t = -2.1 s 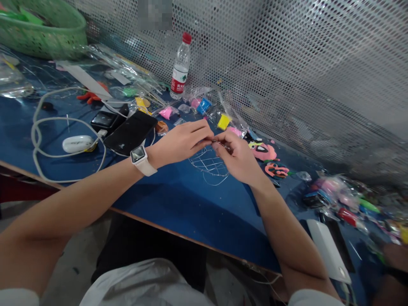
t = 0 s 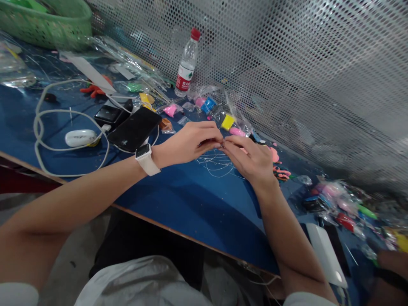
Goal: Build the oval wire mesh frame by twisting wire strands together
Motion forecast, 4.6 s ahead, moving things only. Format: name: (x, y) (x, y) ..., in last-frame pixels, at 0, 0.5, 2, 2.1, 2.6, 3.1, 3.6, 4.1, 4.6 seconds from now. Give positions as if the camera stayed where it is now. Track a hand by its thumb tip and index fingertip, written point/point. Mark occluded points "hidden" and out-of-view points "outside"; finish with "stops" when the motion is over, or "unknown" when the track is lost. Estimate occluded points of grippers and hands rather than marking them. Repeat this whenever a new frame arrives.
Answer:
oval silver wire mesh frame: (215, 158) (215, 165) (220, 149) (221, 149) (216, 152) (217, 153) (214, 145) (224, 157) (228, 161)
left hand: (221, 143)/(220, 147) (221, 142)/(222, 146) (218, 146)/(221, 150) (219, 147)/(221, 152) (218, 151)/(218, 150) (217, 151)/(214, 150) (210, 136)/(207, 140) (221, 153)/(214, 155) (227, 161)/(218, 160)
right hand: (222, 147)/(218, 145) (224, 146)/(219, 146) (220, 150)/(221, 151) (220, 151)/(221, 152) (219, 151)/(220, 152) (219, 148)/(217, 151) (225, 141)/(228, 141) (226, 165)/(224, 165) (225, 167)/(221, 162)

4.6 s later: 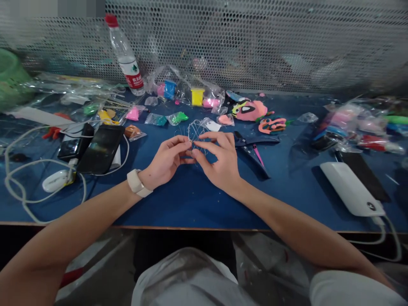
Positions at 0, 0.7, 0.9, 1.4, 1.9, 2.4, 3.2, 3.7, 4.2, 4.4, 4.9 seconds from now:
oval silver wire mesh frame: (198, 141) (198, 145) (199, 144) (202, 148) (203, 152) (206, 151) (206, 148) (207, 146) (208, 142) (210, 138) (209, 135)
left hand: (194, 142)/(189, 144) (200, 150)/(193, 150) (200, 150)/(194, 150) (197, 156)/(195, 148) (200, 156)/(198, 153) (197, 155)/(200, 158) (199, 156)/(199, 157) (198, 157)/(199, 159) (198, 154)/(196, 155) (203, 153)/(199, 153) (207, 155)/(199, 154)
right hand: (196, 148)/(192, 146) (201, 145)/(197, 143) (200, 146)/(198, 142) (199, 153)/(206, 146) (201, 152)/(204, 146) (199, 153)/(214, 148) (198, 152)/(213, 151) (197, 153)/(213, 152) (200, 150)/(215, 149) (202, 148)/(214, 148) (202, 146)/(202, 144)

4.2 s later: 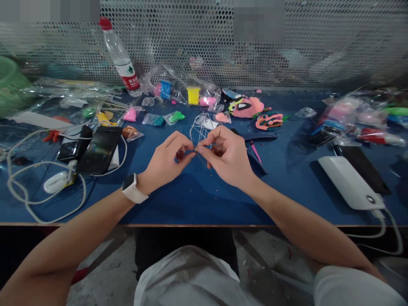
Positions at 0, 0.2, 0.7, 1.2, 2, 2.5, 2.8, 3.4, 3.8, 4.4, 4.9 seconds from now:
oval silver wire mesh frame: (202, 139) (204, 135) (203, 133) (206, 132) (206, 131) (204, 127) (202, 131) (204, 129) (205, 129) (202, 134) (199, 141)
right hand: (194, 147)/(209, 146) (196, 145)/(208, 145) (196, 144)/(197, 142) (200, 139)/(210, 140) (195, 146)/(211, 143) (196, 146)/(207, 146) (194, 147)/(199, 149) (196, 144)/(208, 144) (197, 144)/(214, 139) (196, 145)/(204, 141) (194, 152)/(203, 142)

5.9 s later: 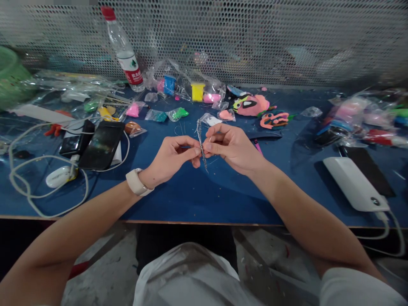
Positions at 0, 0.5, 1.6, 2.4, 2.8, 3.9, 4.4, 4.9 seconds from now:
oval silver wire mesh frame: (202, 144) (203, 144) (202, 148) (200, 146) (200, 147) (202, 151) stops
left hand: (206, 150)/(201, 153) (207, 147)/(203, 152) (196, 152)/(197, 154) (197, 155)/(193, 162) (196, 156)/(193, 162) (197, 155)/(195, 158) (196, 155)/(193, 160) (197, 158)/(194, 162)
right hand: (205, 151)/(207, 137) (205, 149)/(208, 137) (199, 160)/(200, 142) (197, 160)/(201, 146) (196, 163)/(201, 147) (195, 164)/(202, 148) stops

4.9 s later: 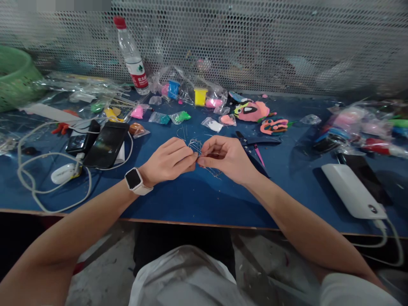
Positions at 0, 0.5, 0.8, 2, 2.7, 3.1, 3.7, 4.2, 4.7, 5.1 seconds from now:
oval silver wire mesh frame: (202, 156) (200, 146) (211, 140) (203, 143) (200, 145) (203, 141) (206, 143) (206, 144) (204, 145) (201, 148)
left hand: (198, 160)/(196, 164) (175, 137)/(181, 130) (189, 140)/(188, 138) (200, 153)/(200, 154) (195, 155)/(198, 162) (199, 154)/(201, 157) (202, 163)/(200, 164) (201, 163)/(198, 164) (198, 158)/(196, 163) (197, 159)/(193, 164)
right hand: (196, 167)/(204, 154) (217, 158)/(220, 145) (242, 138)/(241, 132) (208, 150)/(204, 152) (202, 150)/(203, 156) (208, 151)/(208, 156) (205, 157)/(204, 163) (204, 157)/(204, 164) (204, 156)/(206, 162) (201, 154)/(204, 161)

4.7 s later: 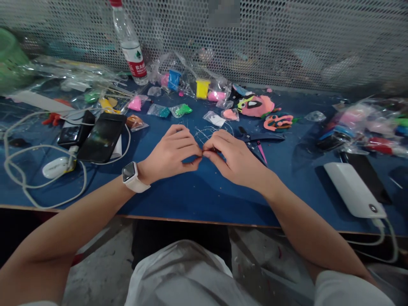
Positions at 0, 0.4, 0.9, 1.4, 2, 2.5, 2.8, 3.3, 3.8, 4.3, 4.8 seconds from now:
oval silver wire mesh frame: (207, 140) (204, 143) (200, 140) (206, 134) (206, 143) (207, 149) stops
left hand: (200, 154)/(197, 158) (199, 155)/(195, 160) (194, 154)/(194, 158) (197, 152)/(195, 153) (189, 150)/(192, 152) (205, 156)/(197, 162) (206, 158)/(194, 164) (202, 157)/(191, 160) (206, 153)/(187, 162) (205, 158)/(192, 159) (202, 159)/(193, 157)
right hand: (206, 151)/(209, 158) (204, 149)/(207, 157) (201, 144)/(204, 155) (211, 155)/(202, 138) (215, 151)/(213, 152) (208, 157)/(221, 163) (207, 161)/(215, 163) (214, 161)/(212, 158) (216, 156)/(212, 159) (214, 162)/(216, 132) (213, 162)/(210, 138)

